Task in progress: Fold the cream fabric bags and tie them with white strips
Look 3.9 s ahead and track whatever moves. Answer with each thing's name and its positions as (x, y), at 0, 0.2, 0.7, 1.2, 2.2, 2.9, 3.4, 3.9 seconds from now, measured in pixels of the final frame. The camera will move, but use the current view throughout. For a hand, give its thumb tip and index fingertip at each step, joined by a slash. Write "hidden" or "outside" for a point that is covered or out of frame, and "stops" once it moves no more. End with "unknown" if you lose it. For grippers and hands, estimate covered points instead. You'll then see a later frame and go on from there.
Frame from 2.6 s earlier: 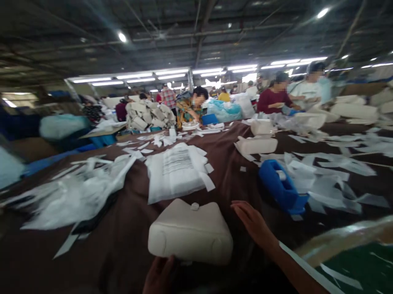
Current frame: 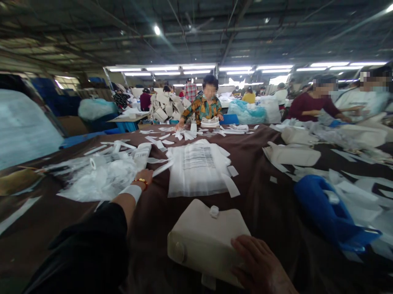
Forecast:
cream fabric bag: (209, 242) (214, 246) (252, 281) (252, 281) (252, 281) (252, 281) (252, 281) (226, 258)
long white wrapping strip: (161, 169) (168, 147) (229, 213) (215, 228) (222, 195) (195, 237) (213, 223) (214, 232)
left hand: (159, 169)/(157, 170) (160, 160)/(159, 159) (178, 181)/(184, 179) (150, 211)/(151, 212) (186, 214)/(183, 196) (184, 202)/(191, 203) (210, 196)/(206, 198) (208, 247)/(212, 232)
right hand: (236, 266)/(231, 245) (245, 258)/(243, 236) (255, 230)/(231, 208) (282, 221)/(278, 228) (246, 219)/(240, 208) unknown

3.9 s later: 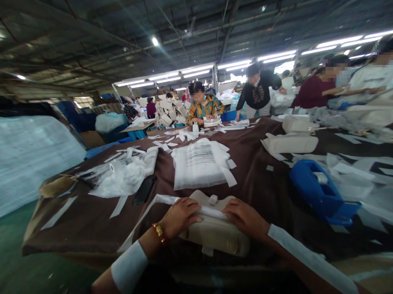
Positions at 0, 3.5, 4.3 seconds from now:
cream fabric bag: (213, 226) (204, 213) (202, 221)
long white wrapping strip: (208, 212) hidden (210, 225)
right hand: (227, 213)/(222, 216) (218, 225)/(206, 212) (222, 237)/(214, 221)

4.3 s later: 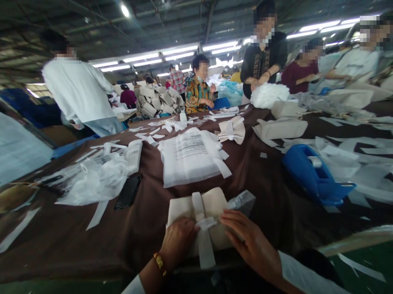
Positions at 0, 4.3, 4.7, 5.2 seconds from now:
long white wrapping strip: (208, 223) (217, 220) (206, 217) (202, 218)
left hand: (196, 226)/(192, 234) (204, 218)/(203, 220) (205, 220)/(204, 221) (179, 219)/(173, 212)
right hand: (222, 236)/(213, 220) (286, 209)/(285, 215) (216, 212)/(220, 211) (226, 206)/(227, 194)

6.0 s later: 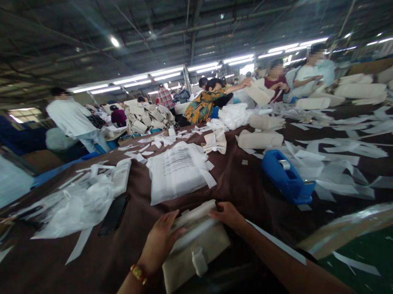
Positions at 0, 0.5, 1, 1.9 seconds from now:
cream fabric bag: (195, 247) (189, 241) (189, 250) (197, 242)
long white wrapping strip: (196, 232) (206, 236) (199, 234) (188, 228)
left hand: (180, 228)/(180, 215) (191, 226)/(198, 217) (205, 245)/(203, 220) (173, 257)/(166, 247)
right hand: (211, 213)/(213, 211) (214, 216)/(213, 214) (199, 232)/(197, 217) (205, 223)/(202, 211)

